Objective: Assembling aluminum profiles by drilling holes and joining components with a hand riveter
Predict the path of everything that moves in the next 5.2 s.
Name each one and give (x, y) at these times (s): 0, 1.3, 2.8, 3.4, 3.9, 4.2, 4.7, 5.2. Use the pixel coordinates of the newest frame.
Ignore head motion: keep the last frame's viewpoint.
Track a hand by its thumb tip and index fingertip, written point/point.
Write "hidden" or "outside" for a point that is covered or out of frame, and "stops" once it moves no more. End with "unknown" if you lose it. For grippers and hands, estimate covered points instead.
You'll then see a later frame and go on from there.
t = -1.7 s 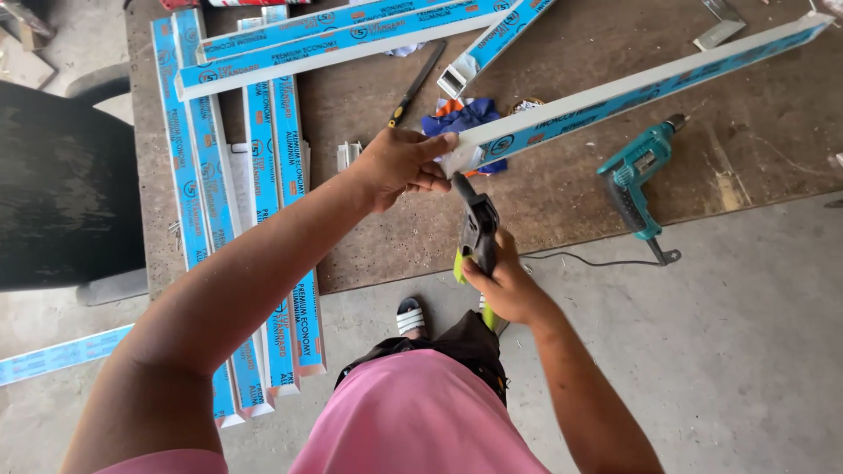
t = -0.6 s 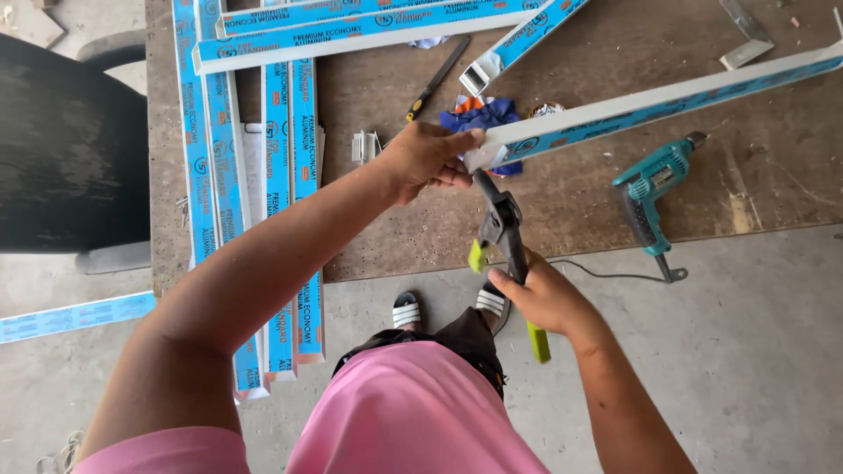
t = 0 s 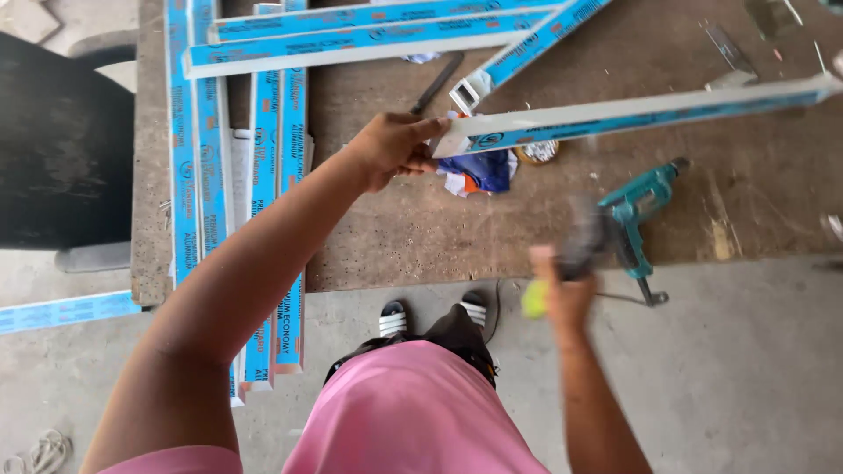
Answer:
aluminum profile with blue film: (632, 116) (647, 146) (610, 172) (610, 172) (610, 172) (619, 173) (665, 149) (448, 234)
hand riveter with green handles: (574, 253) (697, 237) stops
teal electric drill: (637, 208) (637, 208) (671, 211) (518, 182) (515, 183) (521, 178) (493, 207) (471, 214)
blue and orange cloth: (479, 170) (631, 155) (560, 107) stops
left hand: (451, 123)/(442, 136) (427, 240)/(417, 211) (434, 258)/(432, 244) (453, 255)/(448, 253) (460, 255)/(455, 256) (509, 228)/(504, 225) (530, 219)/(508, 208) (526, 223)/(510, 187)
right hand: (541, 255)/(551, 267) (626, 186)/(602, 173) (664, 267)/(663, 220) (555, 206)/(508, 189) (549, 207)/(504, 188) (555, 201)/(511, 191) (551, 220)/(491, 186) (526, 223)/(475, 190)

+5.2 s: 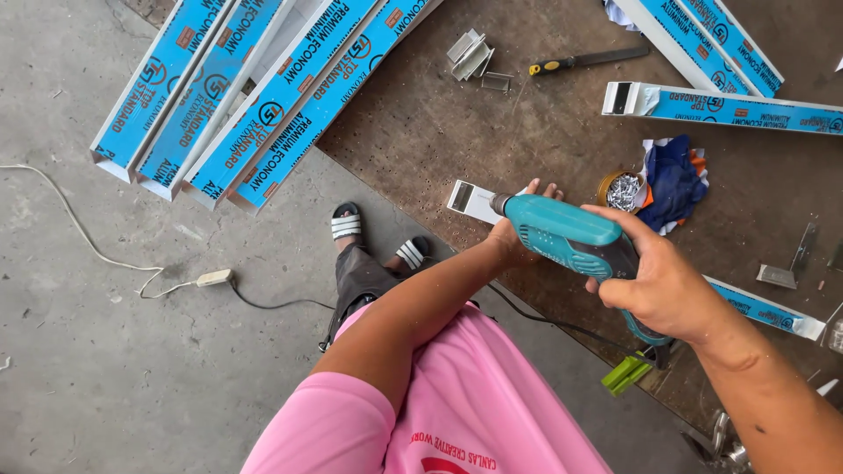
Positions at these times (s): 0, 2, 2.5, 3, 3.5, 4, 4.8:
teal electric drill: (573, 240) (565, 244) (538, 252) (539, 268) (673, 216) (608, 213) (610, 204)
left hand: (554, 250)/(570, 209) (553, 236)/(569, 201) (565, 233)/(576, 206) (565, 225)/(576, 204) (577, 253)/(583, 220) (539, 249)/(515, 218) (464, 196)/(459, 198)
right hand: (605, 288)/(581, 211) (616, 292)/(572, 218) (589, 302)/(544, 219) (593, 312)/(535, 236) (695, 276)/(663, 221) (627, 256)/(604, 223) (628, 249)/(605, 217)

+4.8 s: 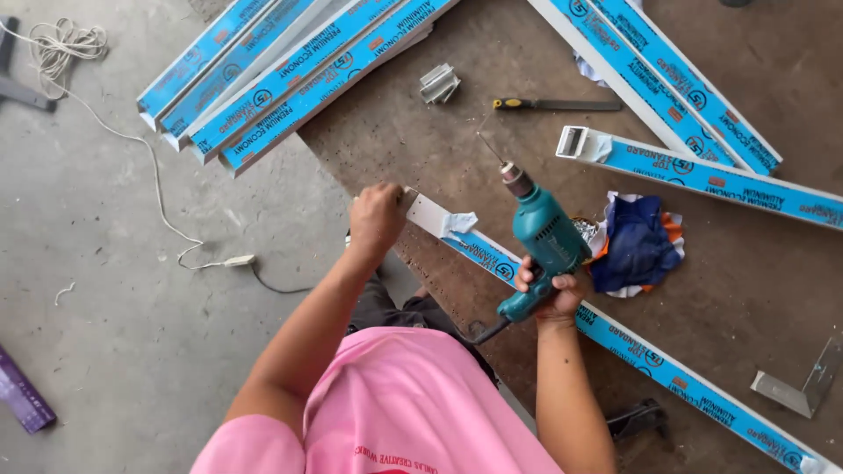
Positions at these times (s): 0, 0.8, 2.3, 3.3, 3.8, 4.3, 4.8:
aluminum profile with blue film: (613, 338) (610, 331) (602, 311) (600, 312) (611, 321) stops
teal electric drill: (547, 237) (544, 236) (453, 205) (426, 194) (417, 193) (420, 205) (407, 210)
left hand: (405, 196)/(399, 197) (420, 221)/(413, 199) (430, 216)/(424, 198) (423, 218)/(426, 201) (423, 219)/(425, 200) (426, 217)/(423, 199) (416, 218)/(426, 203)
right hand: (554, 284)/(538, 248) (555, 282)/(532, 254) (468, 248)/(468, 188) (454, 223)/(445, 173) (445, 222)/(434, 181) (447, 238)/(436, 182) (432, 241)/(422, 193)

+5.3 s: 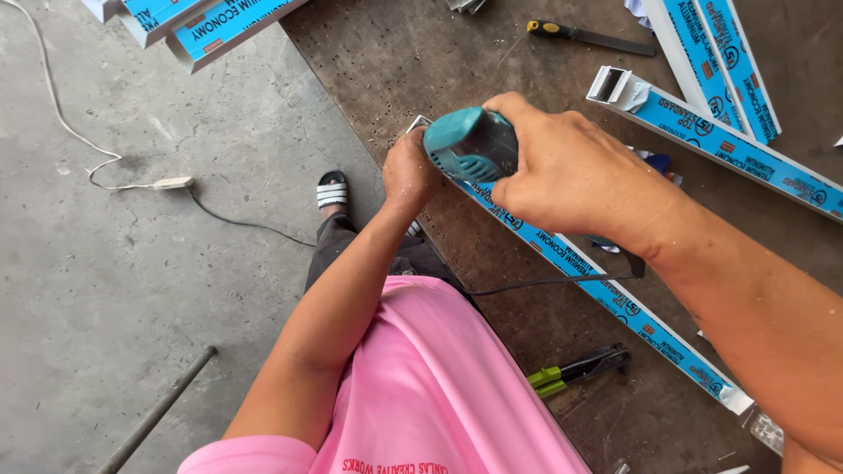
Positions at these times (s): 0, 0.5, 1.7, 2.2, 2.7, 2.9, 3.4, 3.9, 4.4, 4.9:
teal electric drill: (470, 146) (467, 147) (614, 291) (483, 253) (454, 224) (451, 221) (441, 209) (417, 215) (444, 210) (428, 235)
small aluminum bracket: (420, 125) (421, 124) hidden (419, 166) (416, 171) (416, 171) (419, 172) stops
left hand: (438, 157)/(438, 138) (441, 159)/(438, 137) (447, 97)/(447, 96) (418, 172)/(427, 154) (414, 171)/(419, 166) (413, 171)/(420, 166) (410, 167)/(422, 167) (406, 166)/(415, 166) (404, 168)/(416, 166) (405, 174)/(417, 169)
right hand: (520, 187)/(488, 126) (513, 191)/(484, 131) (596, 338)/(625, 313) (469, 303)/(515, 252) (441, 270)/(487, 219) (439, 266)/(485, 216) (434, 260)/(470, 203) (418, 273)/(455, 197) (450, 267)/(477, 196) (430, 298)/(458, 217)

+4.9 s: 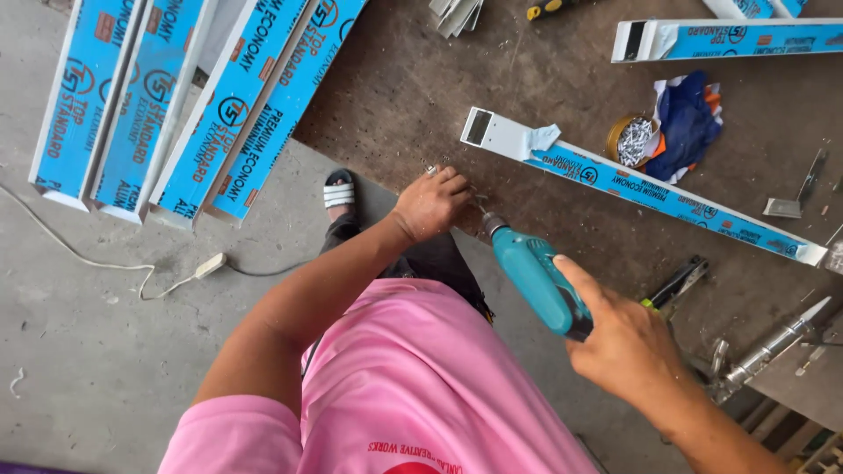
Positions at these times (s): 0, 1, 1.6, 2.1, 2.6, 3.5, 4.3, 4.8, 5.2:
teal electric drill: (541, 280) (550, 270) (558, 269) (583, 270) (543, 254) (540, 247) (528, 215) (529, 261) (524, 254)
small aluminum bracket: (476, 201) (477, 198) (477, 196) (443, 169) (449, 185) (452, 189) hidden hidden hidden
left hand: (461, 202)/(471, 192) (459, 203)/(472, 189) (469, 196)/(471, 192) (450, 200)/(447, 181) (447, 185)/(438, 183) stops
right hand: (574, 338)/(562, 254) (585, 332)/(564, 248) (583, 337)/(582, 254) (611, 338)/(612, 258) (577, 316)/(564, 239) (572, 306)/(556, 224) (568, 267)/(537, 180) (559, 320)/(548, 234) (565, 307)/(543, 219)

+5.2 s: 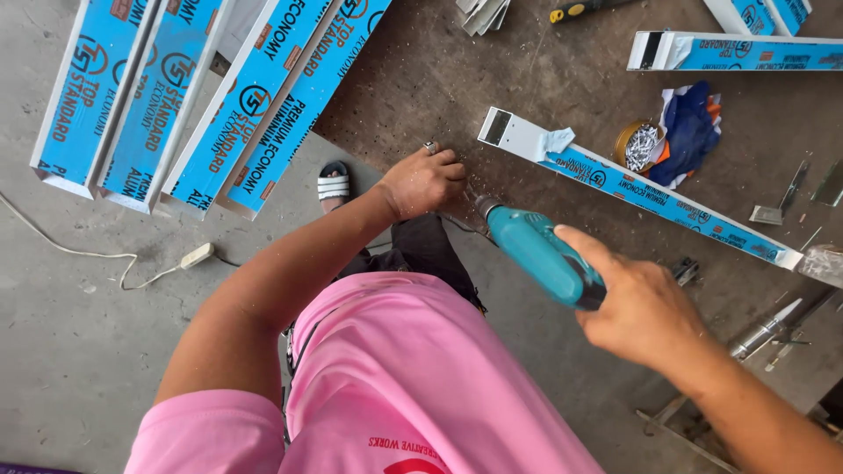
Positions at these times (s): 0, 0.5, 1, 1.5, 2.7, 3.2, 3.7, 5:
hand riveter with green handles: (682, 274) (682, 274) (682, 274) (682, 274) (682, 274) (756, 371) (812, 434) outside
teal electric drill: (544, 257) (554, 248) (542, 260) (545, 262) (648, 256) stops
left hand: (462, 182)/(455, 185) (456, 182)/(455, 187) (458, 185)/(454, 186) (458, 185)/(454, 186) (493, 176)/(489, 153) (638, 144)/(637, 140) (661, 143)/(653, 151) (649, 277)/(596, 239)
right hand: (586, 310)/(566, 223) (591, 300)/(570, 217) (592, 312)/(554, 229) (600, 311)/(554, 227) (619, 261)/(663, 256) (668, 319)/(665, 318) (678, 389)/(674, 393) (690, 227)/(662, 194)

